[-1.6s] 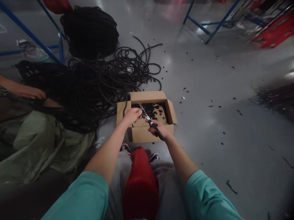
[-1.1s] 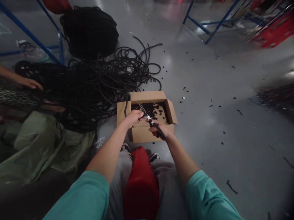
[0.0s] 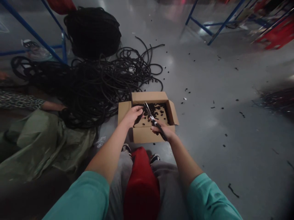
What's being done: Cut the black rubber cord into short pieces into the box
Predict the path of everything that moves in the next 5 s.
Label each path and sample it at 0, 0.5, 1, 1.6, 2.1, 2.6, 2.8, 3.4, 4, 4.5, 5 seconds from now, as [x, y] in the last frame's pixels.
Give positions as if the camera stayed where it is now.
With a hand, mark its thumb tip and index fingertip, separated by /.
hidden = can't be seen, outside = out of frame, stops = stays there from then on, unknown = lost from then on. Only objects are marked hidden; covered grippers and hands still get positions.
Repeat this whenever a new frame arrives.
black rubber cord: [137, 118] [133, 112] [132, 113] [133, 113] [133, 113] [133, 113] [134, 113] [133, 113] stops
left hand: [144, 109]/[144, 108] [144, 112]/[142, 111] [145, 115]/[145, 113] [145, 115]/[145, 113] [146, 113]/[146, 113] [147, 113]/[146, 112] [146, 113]/[147, 111] [145, 114]/[145, 113] [145, 115]/[146, 116] [145, 116]/[145, 114] [144, 115]/[145, 117]

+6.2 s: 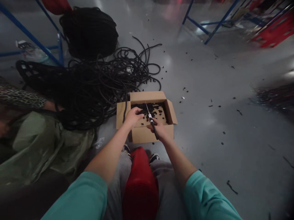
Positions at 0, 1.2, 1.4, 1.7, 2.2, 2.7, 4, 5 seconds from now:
left hand: [144, 115]/[143, 112] [140, 110]/[141, 108] [140, 109]/[141, 107] [144, 112]/[144, 110] [145, 112]/[145, 110] [145, 113]/[145, 111] [141, 114]/[143, 111] [145, 115]/[142, 114]
right hand: [147, 125]/[148, 120] [151, 126]/[151, 118] [150, 130]/[148, 121] [149, 130]/[148, 121] [150, 129]/[147, 121] [149, 129]/[146, 121] [150, 130]/[147, 123] [150, 131]/[146, 122]

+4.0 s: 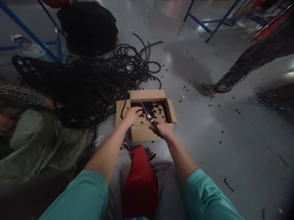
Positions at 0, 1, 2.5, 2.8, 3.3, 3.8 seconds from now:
left hand: [141, 112]/[144, 109] [145, 113]/[143, 112] [143, 113]/[143, 113] [142, 114]/[144, 113] [143, 113]/[141, 116] [141, 112]/[142, 113]

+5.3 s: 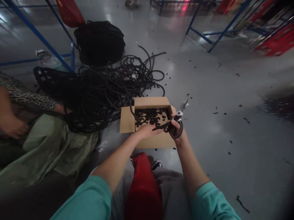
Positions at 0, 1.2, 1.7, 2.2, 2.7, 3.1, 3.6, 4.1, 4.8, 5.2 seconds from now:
black-handled scissors: [179, 116] [151, 124] [150, 125] [150, 125] [150, 126] [150, 125] [152, 127] [152, 127] stops
black rubber cord: [148, 128] [131, 117] [130, 118] [132, 118] [131, 119] [131, 118] [133, 119] stops
left hand: [161, 131]/[156, 133] [137, 118]/[140, 113] [140, 116]/[141, 118] [143, 116]/[143, 116] [143, 118]/[143, 120] [142, 118]/[142, 119] [143, 119]/[145, 118] [144, 119]/[145, 120] [147, 121]/[149, 118] [146, 120]/[148, 117]
right hand: [171, 121]/[172, 115] [150, 135]/[147, 126] [149, 135]/[146, 126] [146, 134]/[146, 123] [146, 135]/[145, 125] [148, 135]/[145, 127] [149, 135]/[146, 127] [151, 135]/[148, 128] stops

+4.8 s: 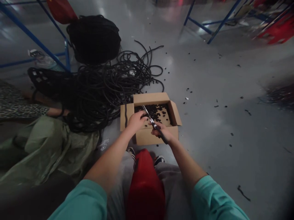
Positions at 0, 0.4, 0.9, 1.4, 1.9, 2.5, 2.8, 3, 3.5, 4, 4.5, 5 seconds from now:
left hand: [146, 118]/[148, 115] [145, 117]/[146, 114] [147, 119]/[148, 116] [146, 117]/[147, 113] [148, 118]/[148, 115] [145, 113]/[145, 112] [148, 117]/[146, 115] [148, 117]/[146, 115] [149, 119]/[149, 119] [147, 118]/[148, 118] [147, 120]/[147, 119] [146, 118]/[145, 122]
right hand: [153, 133]/[149, 125] [153, 132]/[149, 124] [153, 132]/[149, 124] [155, 129]/[153, 122] [155, 129]/[154, 122] [156, 134]/[151, 124] [156, 135]/[150, 124] [156, 134]/[150, 124] [155, 134]/[150, 124] [154, 134]/[150, 126] stops

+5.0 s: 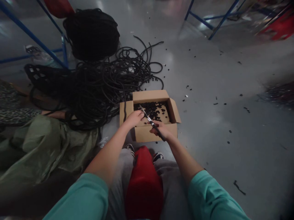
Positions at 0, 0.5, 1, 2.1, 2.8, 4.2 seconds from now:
left hand: [144, 115]/[143, 119] [145, 115]/[146, 116] [146, 114]/[145, 116] [145, 116]/[146, 115] [146, 115]/[146, 118] [142, 112]/[142, 109]

